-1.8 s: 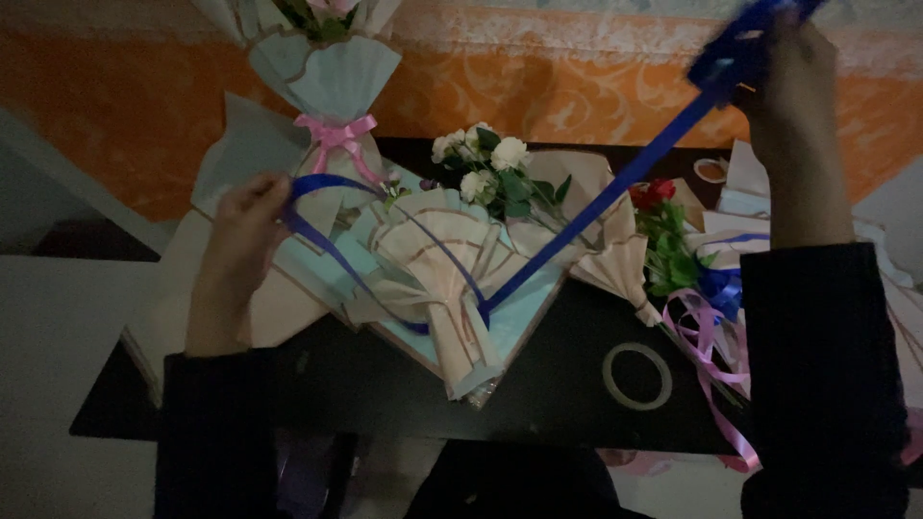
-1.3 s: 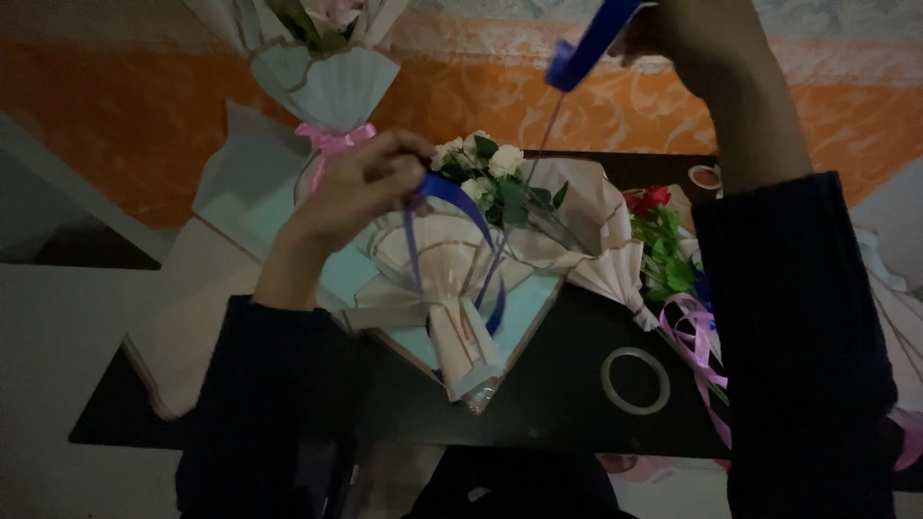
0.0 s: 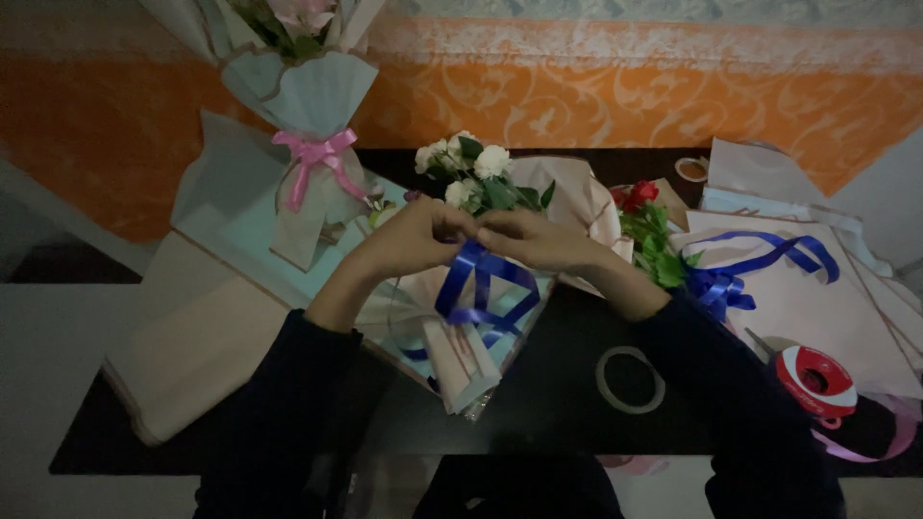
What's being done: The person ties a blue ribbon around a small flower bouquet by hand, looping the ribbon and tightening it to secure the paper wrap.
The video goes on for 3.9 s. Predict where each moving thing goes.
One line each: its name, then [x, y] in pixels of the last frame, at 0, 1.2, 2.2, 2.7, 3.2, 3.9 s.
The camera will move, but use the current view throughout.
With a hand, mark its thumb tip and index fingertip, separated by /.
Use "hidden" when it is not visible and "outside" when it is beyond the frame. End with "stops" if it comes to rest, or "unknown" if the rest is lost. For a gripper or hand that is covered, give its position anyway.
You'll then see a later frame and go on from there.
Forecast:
long blue satin ribbon: [476, 285] [475, 289] [490, 283] [498, 262] [472, 294] [455, 287]
left hand: [478, 241]/[495, 246] [390, 189]/[390, 201] [397, 191]/[413, 171] [465, 260]/[478, 223] [461, 225]/[481, 211] [479, 269]/[476, 238]
right hand: [480, 233]/[465, 237] [532, 180]/[530, 172] outside/[658, 22] [534, 84]/[497, 81] [474, 395]/[429, 368] [480, 264]/[475, 218]

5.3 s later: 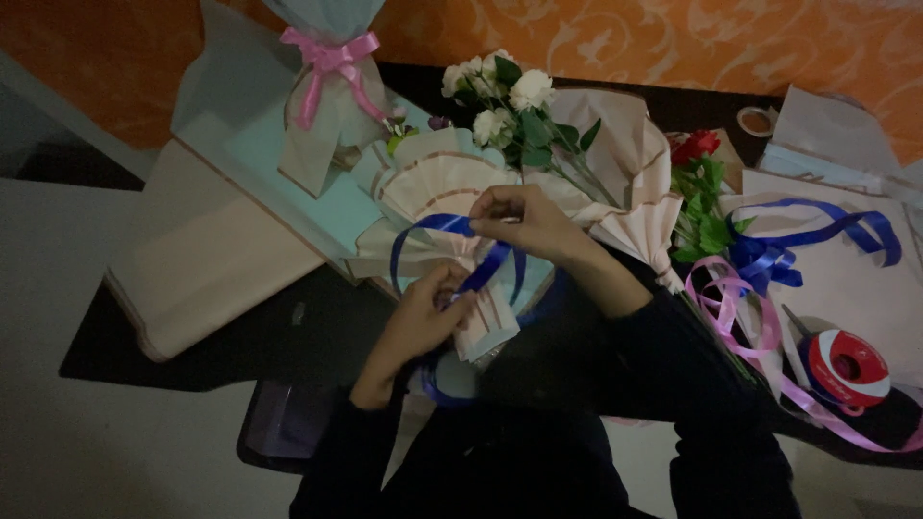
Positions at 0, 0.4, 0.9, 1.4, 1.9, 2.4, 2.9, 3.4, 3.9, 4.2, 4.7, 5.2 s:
long blue satin ribbon: [479, 267] [474, 259] [458, 260] [452, 260] [468, 249] [473, 254] [476, 259] [515, 271] [528, 278] [484, 282] [489, 290] [482, 268]
left hand: [473, 296]/[473, 283] [465, 282]/[469, 278] [463, 269]/[455, 265] [470, 265]/[459, 260] [467, 258]/[459, 259] [473, 254]/[466, 261] [463, 259]/[457, 264] [456, 244]/[448, 253] [488, 284]/[487, 279] [491, 299]/[488, 301] [486, 296]/[480, 293] [473, 268]/[467, 267]
right hand: [469, 225]/[467, 222] [462, 226]/[465, 226] [465, 234]/[467, 246] [471, 248]/[466, 242] [517, 239]/[516, 227] [513, 247]/[509, 235] [558, 309]/[559, 331] [815, 458]/[793, 467] [664, 196]/[611, 212] [469, 140]/[472, 181] [504, 265]/[465, 255] [498, 227]/[475, 247]

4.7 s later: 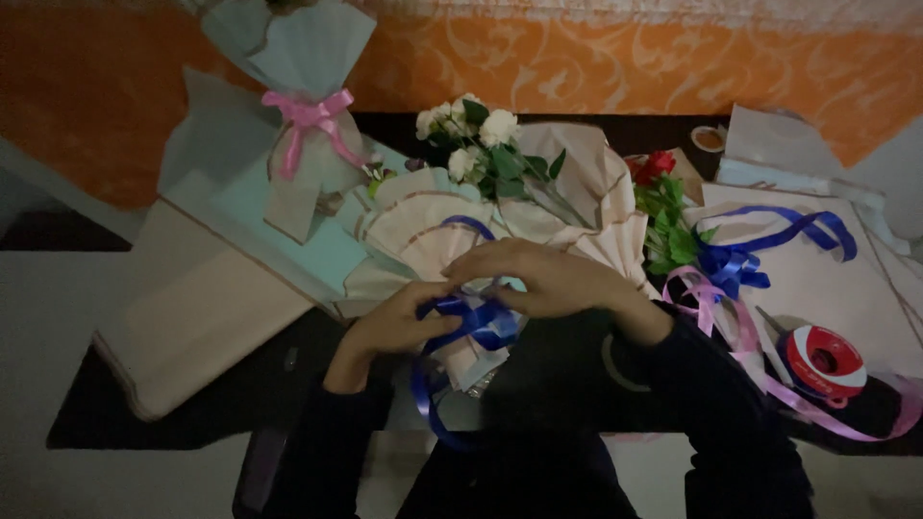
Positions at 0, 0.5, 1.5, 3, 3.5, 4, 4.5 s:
long blue satin ribbon: [470, 316] [463, 296] [455, 285] [468, 251] [469, 274] [485, 317] [460, 304]
left hand: [468, 322]/[463, 320] [455, 296]/[449, 296] [451, 281]/[450, 278] [440, 240]/[436, 250] [434, 288]/[433, 290] [453, 326]/[456, 327] [444, 315]/[444, 321]
right hand: [481, 291]/[444, 285] [474, 256]/[455, 276] [440, 261]/[465, 275] [506, 322]/[514, 342] [547, 298]/[554, 311] [542, 329]/[529, 348] [460, 312]/[461, 295]

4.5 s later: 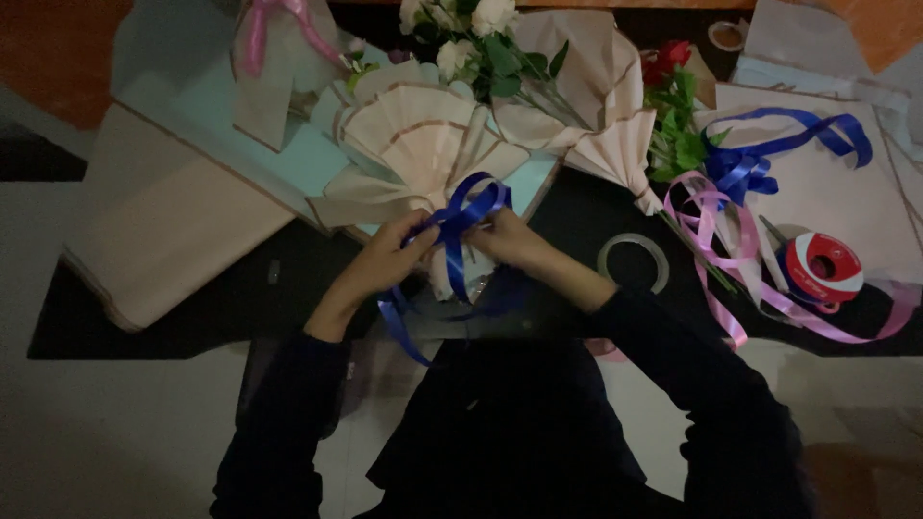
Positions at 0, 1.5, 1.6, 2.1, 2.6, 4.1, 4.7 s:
long blue satin ribbon: [456, 223] [487, 235] [490, 238] [492, 237] [476, 207] [447, 277] [444, 254]
small bouquet in pleated cream and blue paper: [425, 180] [425, 180] [425, 180] [425, 180] [425, 180] [425, 180] [444, 221]
left hand: [440, 232]/[440, 240] [453, 215]/[456, 217] [454, 211]/[457, 216] [433, 176]/[431, 182] [395, 190]/[385, 193] [434, 285]/[417, 271] [411, 261]/[409, 260]
right hand: [456, 232]/[457, 217] [494, 251]/[488, 245] [487, 249]/[486, 258] [582, 342]/[566, 347] [623, 253]/[629, 277] [482, 301]/[480, 263] [495, 262]/[488, 245]

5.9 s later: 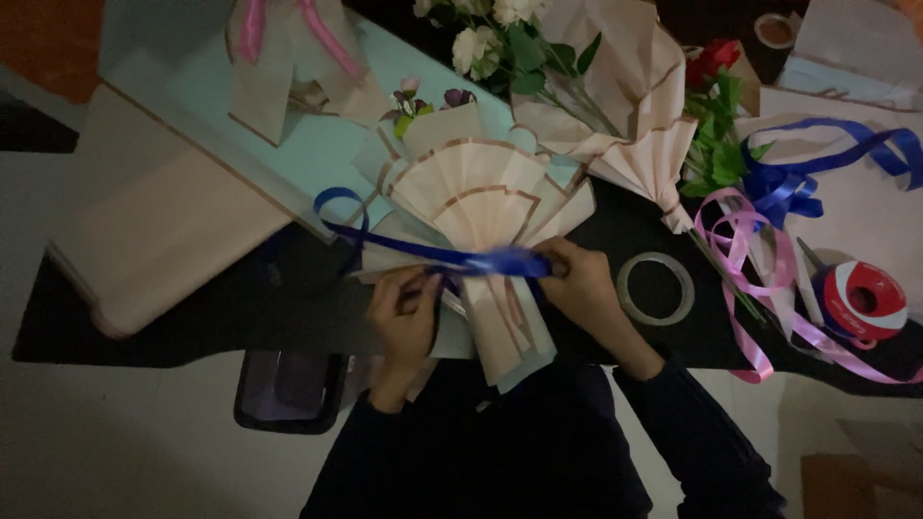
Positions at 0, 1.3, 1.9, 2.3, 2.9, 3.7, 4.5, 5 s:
long blue satin ribbon: [469, 262] [480, 245] [475, 276] [474, 280] [459, 286] [456, 290] [457, 291] [468, 294]
small bouquet in pleated cream and blue paper: [479, 238] [492, 246] [487, 246] [486, 253] [467, 258] [462, 254] [467, 256] [471, 256]
left hand: [434, 275]/[426, 266] [412, 197]/[398, 221] [421, 200]/[402, 212] [409, 203]/[382, 187] [453, 301]/[441, 294] [444, 302]/[443, 303] [455, 297]/[448, 289] [453, 289]/[468, 293]
right hand: [538, 274]/[532, 251] [548, 280]/[548, 269] [595, 397]/[573, 359] [592, 391]/[572, 357] [496, 307]/[492, 283] [487, 302]/[479, 284] [480, 305]/[473, 293] [485, 296]/[477, 272]

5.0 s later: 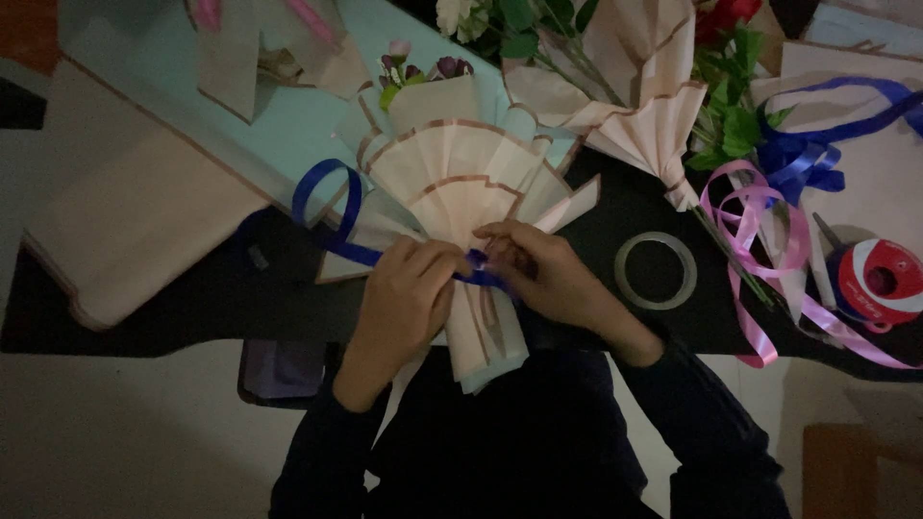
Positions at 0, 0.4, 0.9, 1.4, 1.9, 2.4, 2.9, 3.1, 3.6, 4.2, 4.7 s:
long blue satin ribbon: [470, 268] [471, 275] [470, 263] [472, 265] [484, 263] [492, 266] [487, 263] [481, 252] [463, 261] stops
left hand: [453, 263]/[470, 267] [453, 266]/[468, 264] [454, 263]/[455, 262] [470, 274]/[456, 251] [469, 260]/[459, 265] [479, 246]/[463, 257] [469, 231]/[451, 260] [468, 221]/[444, 246] [463, 208]/[423, 223] [458, 217]/[425, 222] [447, 227]/[434, 231]
right hand: [488, 269]/[479, 243] [483, 267]/[471, 259] [491, 255]/[490, 249] [492, 249]/[488, 251] [518, 292]/[523, 288] [538, 341]/[540, 350] [551, 331]/[549, 345] [558, 324]/[556, 339] [540, 377]/[540, 401] [525, 385]/[534, 400] [567, 257]/[505, 298]

